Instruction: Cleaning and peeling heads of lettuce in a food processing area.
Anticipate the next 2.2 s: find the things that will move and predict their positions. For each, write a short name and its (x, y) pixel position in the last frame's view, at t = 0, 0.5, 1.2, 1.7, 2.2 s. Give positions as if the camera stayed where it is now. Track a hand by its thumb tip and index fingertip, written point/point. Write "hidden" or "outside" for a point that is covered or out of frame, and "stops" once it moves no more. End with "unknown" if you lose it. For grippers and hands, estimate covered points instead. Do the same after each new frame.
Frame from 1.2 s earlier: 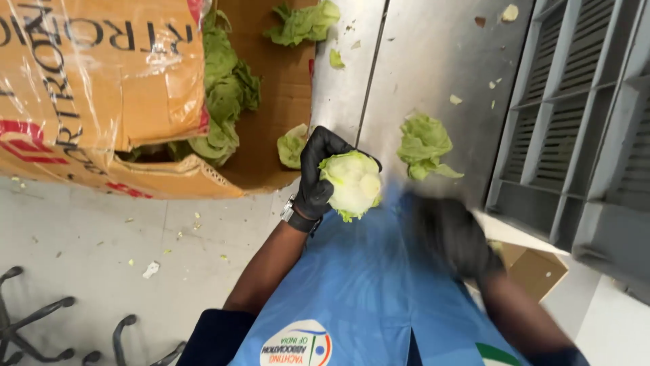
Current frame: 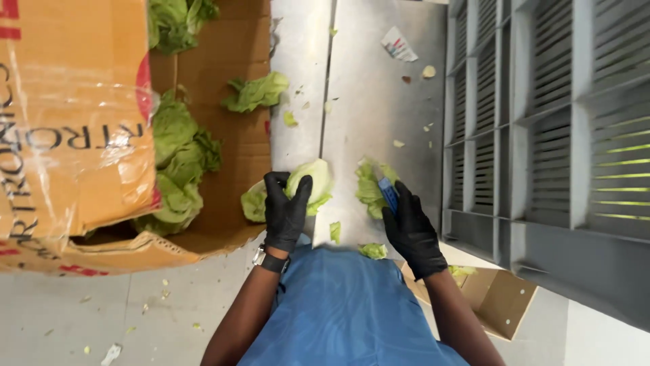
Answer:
peeled pale lettuce head: (312, 184) (322, 176) (293, 154) (293, 169) (293, 169)
blue utility knife: (386, 189) (420, 161) (424, 168) stops
bunch of loose lettuce leaves: (373, 187) (395, 174) (388, 160) (364, 195) (413, 252)
small lettuce scrap: (335, 232) (335, 232) (335, 232) (335, 232) (349, 234)
left hand: (311, 181)/(292, 177) (312, 169)/(304, 163) (304, 155)/(275, 138) (344, 210)/(336, 183) (350, 241)/(350, 223)
right hand: (385, 210)/(399, 183) (413, 180)/(431, 158) (376, 180)/(389, 155) (357, 217)/(366, 187) (413, 267)/(417, 245)

